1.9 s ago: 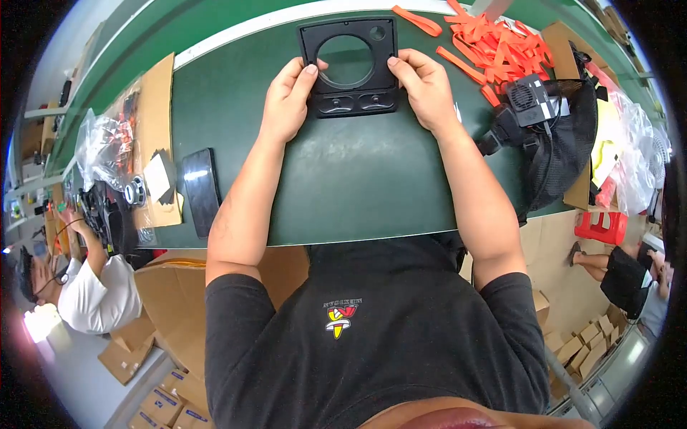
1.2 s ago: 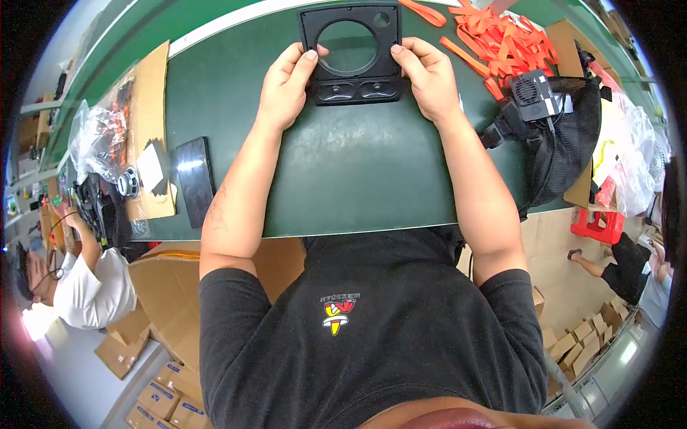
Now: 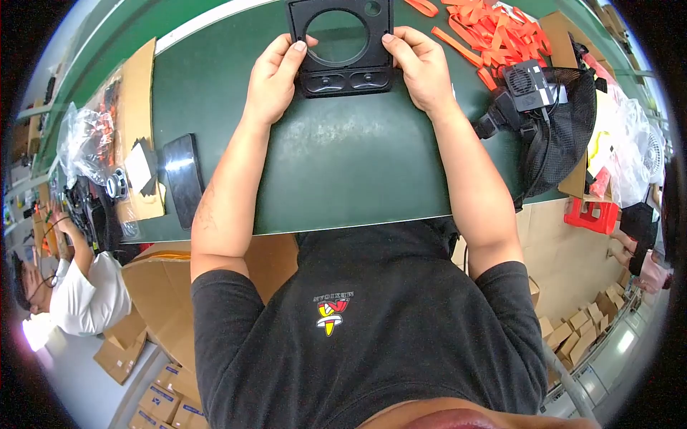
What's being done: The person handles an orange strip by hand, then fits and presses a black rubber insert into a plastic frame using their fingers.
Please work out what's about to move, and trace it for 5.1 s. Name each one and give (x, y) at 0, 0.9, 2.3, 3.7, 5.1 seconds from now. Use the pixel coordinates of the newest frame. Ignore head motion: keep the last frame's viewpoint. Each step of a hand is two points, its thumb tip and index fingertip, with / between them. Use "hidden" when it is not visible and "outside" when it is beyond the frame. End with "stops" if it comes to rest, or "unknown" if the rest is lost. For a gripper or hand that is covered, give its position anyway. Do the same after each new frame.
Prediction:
left hand: (302, 44)/(315, 43) (302, 44)/(315, 43) (302, 43)/(316, 43) outside/(504, 408) (557, 405)/(607, 252)

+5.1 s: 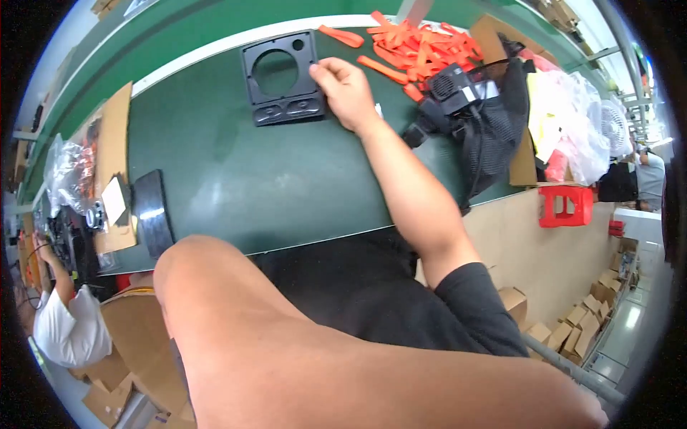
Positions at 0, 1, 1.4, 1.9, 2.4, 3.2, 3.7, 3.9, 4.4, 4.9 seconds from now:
left hand: (419, 305)/(435, 127) (251, 59)/(240, 40) (256, 60)/(251, 43) (245, 57)/(255, 50) stops

